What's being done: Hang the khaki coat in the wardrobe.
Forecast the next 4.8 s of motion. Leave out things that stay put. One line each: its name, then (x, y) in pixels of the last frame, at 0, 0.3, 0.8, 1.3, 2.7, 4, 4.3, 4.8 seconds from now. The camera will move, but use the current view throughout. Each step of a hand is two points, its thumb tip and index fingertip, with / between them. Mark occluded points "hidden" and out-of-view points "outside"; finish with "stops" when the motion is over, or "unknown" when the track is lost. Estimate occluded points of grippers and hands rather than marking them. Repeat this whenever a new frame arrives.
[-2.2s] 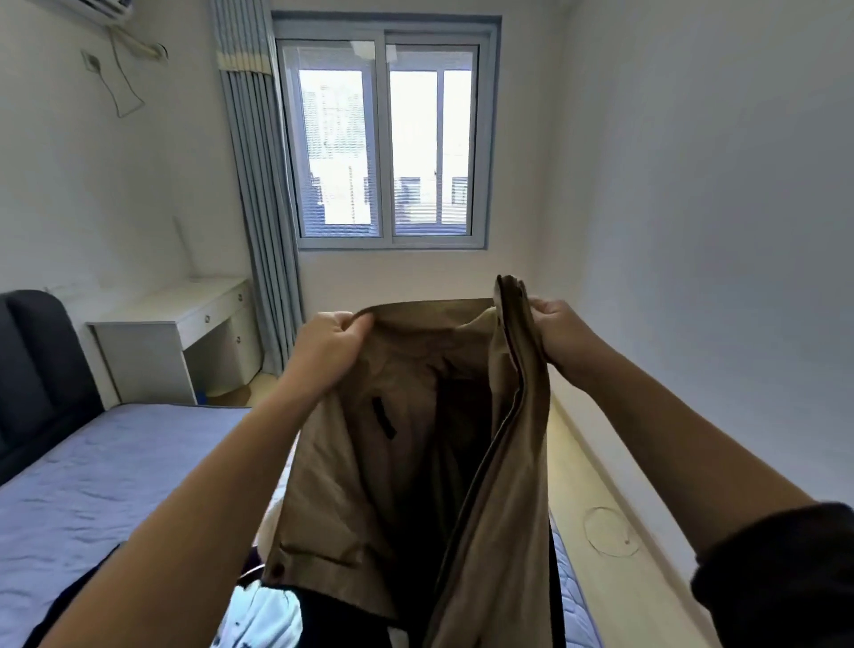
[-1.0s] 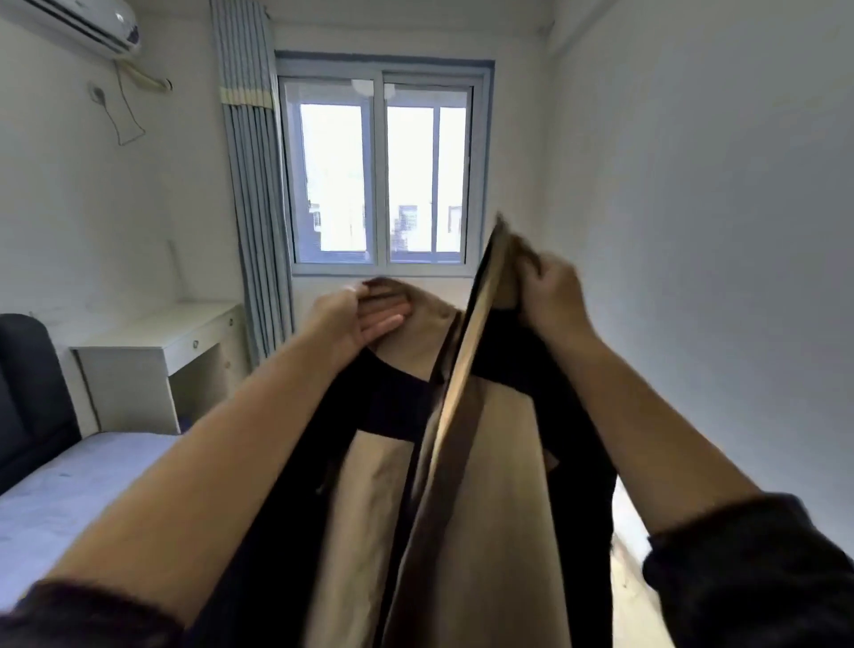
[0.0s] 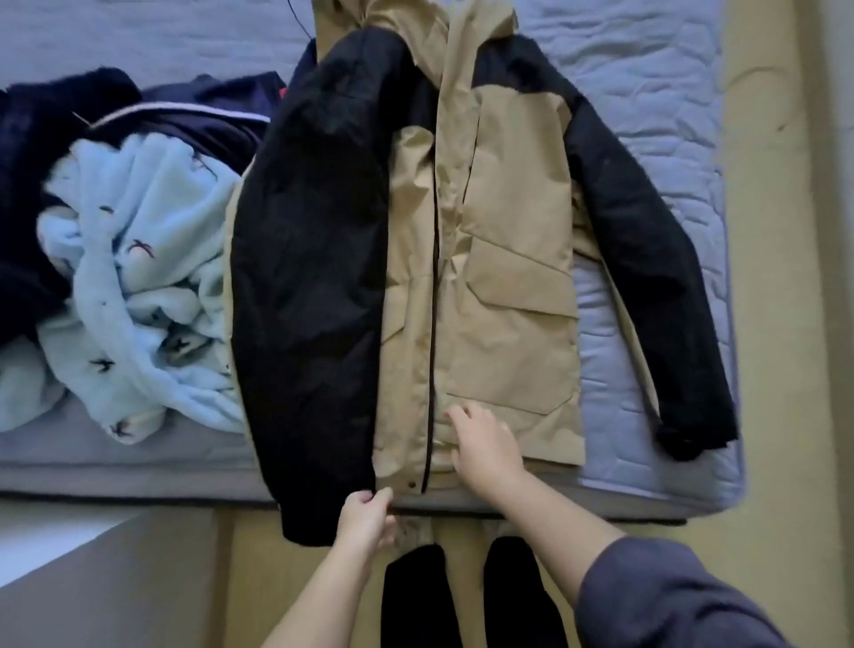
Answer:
khaki coat with black sleeves: (447, 261) (437, 271) (450, 279) (459, 284) (478, 321) (483, 328) stops
left hand: (389, 491)/(386, 495) (405, 455)/(387, 482) (430, 474)/(430, 476) (436, 469)/(433, 472) (498, 445)/(500, 451) (507, 448)/(508, 450) (513, 434)/(514, 448) (507, 439)/(496, 462)
right hand: (460, 446)/(447, 414) (466, 419)/(454, 416) (499, 481)/(512, 444) (569, 437)/(570, 442) (522, 473)/(512, 446) (523, 454)/(538, 442) (527, 456)/(537, 441) (524, 458)/(543, 455)

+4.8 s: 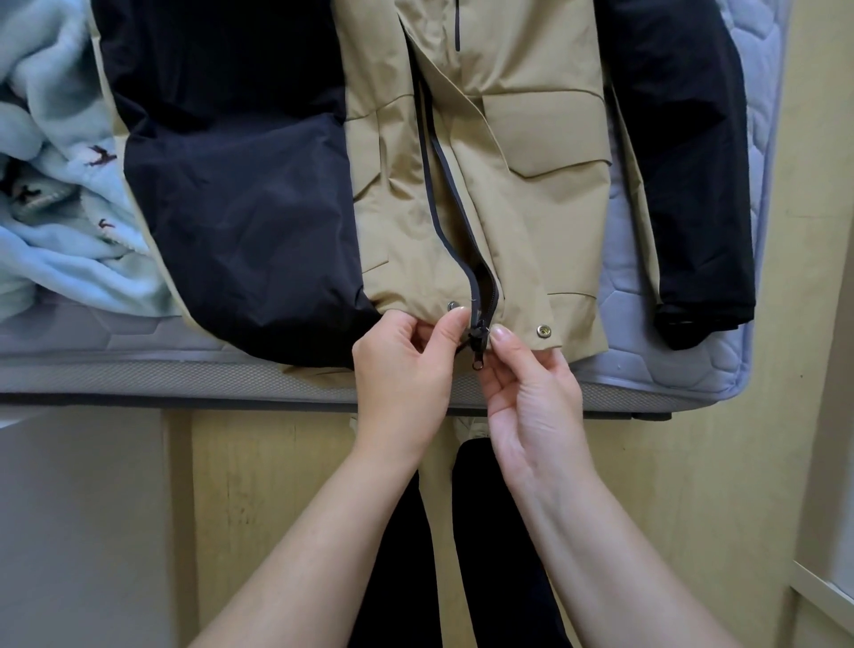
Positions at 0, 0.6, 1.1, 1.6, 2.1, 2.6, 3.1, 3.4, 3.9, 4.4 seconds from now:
khaki coat with black sleeves: (424, 118) (422, 125) (422, 124) (417, 118) (415, 101) (398, 55) (395, 26) (394, 15) (377, 72) (393, 1)
left hand: (461, 303)/(448, 335) (456, 324)/(448, 356) (449, 342)/(433, 380) (445, 350)/(410, 384) (400, 416)/(371, 440) (437, 270)/(395, 282) (391, 288)/(370, 285) (414, 61)/(403, 81) (346, 253)/(348, 259) outside
right hand: (485, 329)/(509, 323) (483, 327)/(508, 326) (475, 362)/(477, 370) (461, 385)/(457, 419) (466, 220)/(459, 207) (441, 189)/(430, 194) outside outside outside outside

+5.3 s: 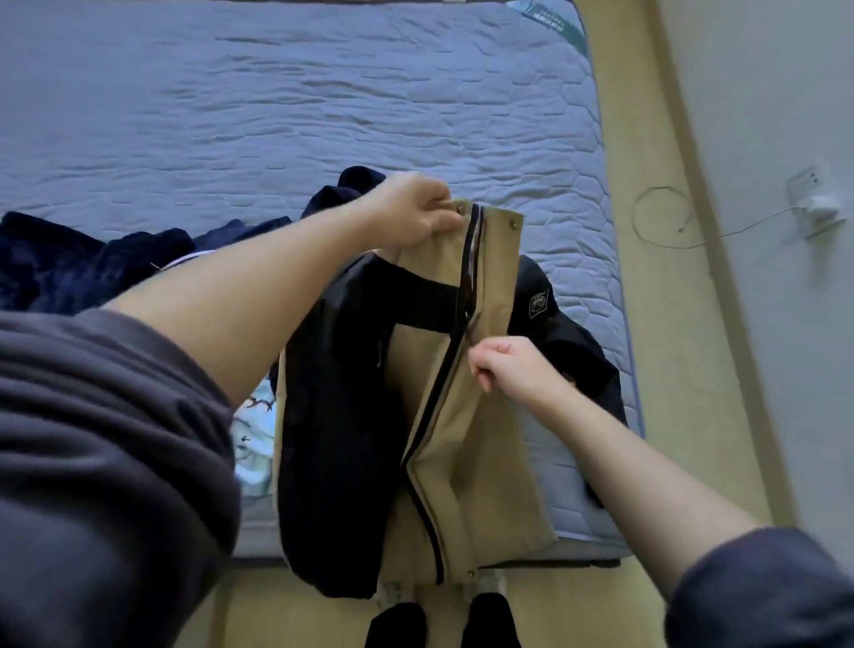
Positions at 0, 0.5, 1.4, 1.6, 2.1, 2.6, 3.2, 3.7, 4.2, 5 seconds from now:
khaki coat with black sleeves: (434, 401) (409, 433) hidden hidden hidden hidden hidden hidden hidden hidden
left hand: (456, 216)/(428, 219) (336, 291)/(359, 286) unknown
right hand: (469, 360)/(473, 381) (460, 281)/(536, 277) unknown

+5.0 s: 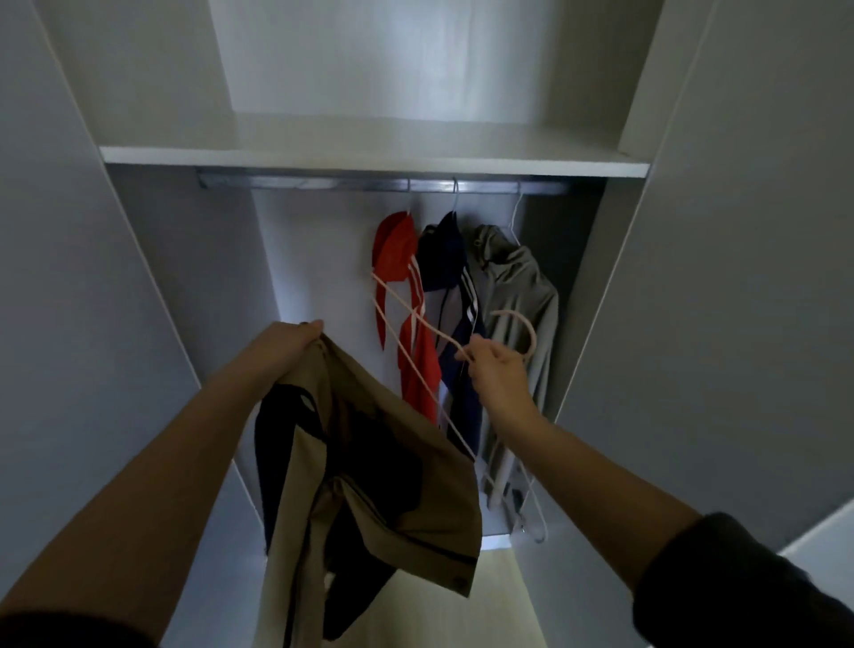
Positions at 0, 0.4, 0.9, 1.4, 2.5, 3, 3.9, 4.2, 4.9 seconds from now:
khaki coat with black sleeves: (354, 508) (397, 530) (391, 520) (373, 486) (467, 513) (388, 418) (366, 302) (373, 313) (364, 328)
pink wire hanger: (451, 374) (503, 260) (443, 387) (406, 444) (467, 390) (402, 343) (359, 218) (369, 245) (369, 244)
left hand: (322, 316)/(319, 345) (351, 314)/(335, 337) (358, 261)/(358, 297) (323, 205)/(320, 257) (408, 332)/(375, 367) (340, 304)/(333, 318) (320, 233)/(317, 227) (324, 243)/(326, 246) (325, 265)/(328, 269)
right hand: (474, 337)/(458, 363) (576, 247)/(543, 269) (493, 379)/(479, 417) (457, 440)/(455, 486) (464, 332)/(460, 360) (386, 293)/(388, 315) (345, 200)/(347, 213) (359, 222)/(366, 224) (370, 329)/(372, 322)

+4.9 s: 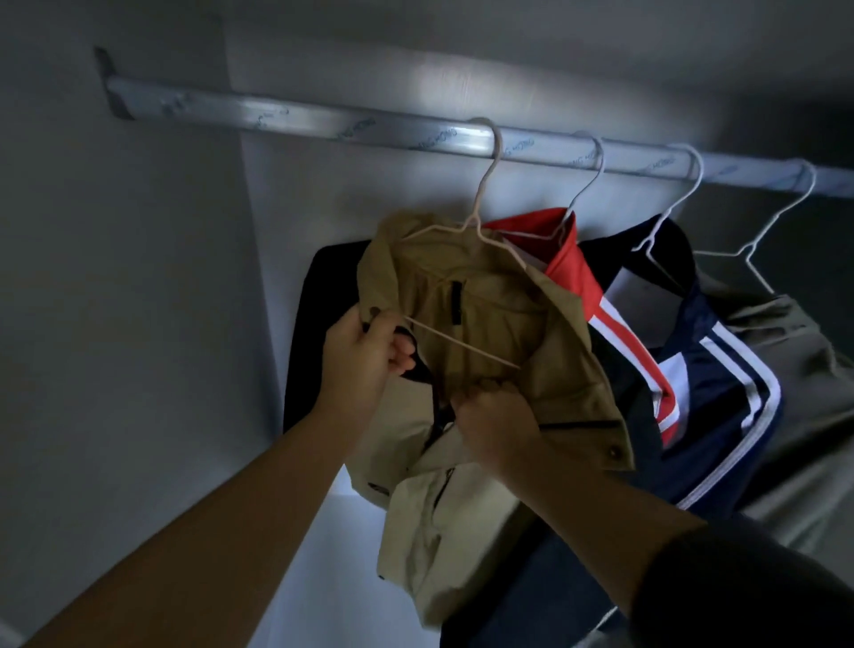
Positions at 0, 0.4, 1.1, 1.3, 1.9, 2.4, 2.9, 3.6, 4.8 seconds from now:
khaki coat with black sleeves: (467, 454) (439, 479) (466, 489) (470, 492) (489, 484) (481, 447) (493, 431) (492, 453) (464, 483)
pink wire hanger: (470, 267) (470, 267) (470, 267) (470, 267) (470, 267) (470, 267) (470, 267) (463, 239) (439, 238)
left hand: (394, 315)/(401, 324) (368, 421)/(378, 424) (420, 472)/(415, 504) (411, 483)/(404, 510) (453, 476)/(435, 504) (424, 473)/(414, 501) (507, 329)/(481, 264) (485, 264)/(479, 291) (458, 287)/(436, 294)
right hand: (462, 440)/(468, 426) (424, 443)/(432, 438) (445, 468)/(429, 455) (433, 498)/(442, 486) (467, 439)/(464, 437) (468, 262)/(476, 270) (558, 352)/(563, 287) (518, 409)/(516, 402) (444, 442)/(460, 420)

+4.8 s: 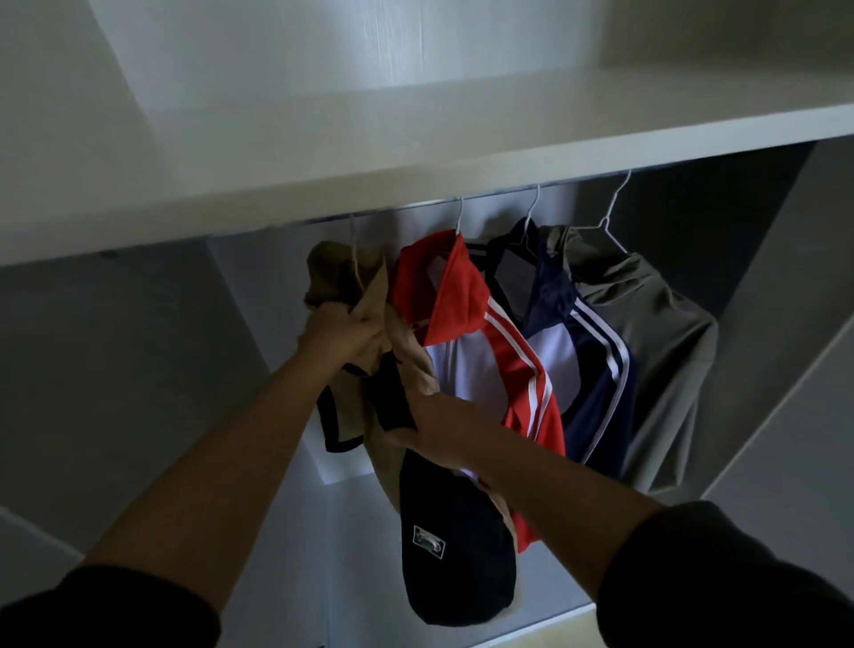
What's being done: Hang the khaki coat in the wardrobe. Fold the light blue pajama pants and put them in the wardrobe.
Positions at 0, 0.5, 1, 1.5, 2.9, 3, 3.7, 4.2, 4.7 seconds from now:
khaki coat with black sleeves: (407, 448) (368, 465) (336, 469) (360, 480) hidden hidden hidden hidden hidden
pink wire hanger: (359, 281) (301, 292) (285, 305) (300, 312) hidden hidden hidden hidden hidden
red and white track jacket: (483, 374) (458, 401) (447, 418) (447, 418) hidden hidden hidden hidden hidden
navy and white track jacket: (567, 367) (567, 367) (524, 395) (540, 425) hidden hidden hidden hidden hidden
left hand: (378, 316)/(366, 322) (308, 330)/(310, 333) (305, 344)/(287, 352) (430, 430)/(405, 364) unknown
right hand: (385, 425)/(399, 407) (479, 362)/(474, 344) (572, 359)/(580, 328) (632, 431)/(640, 378) unknown

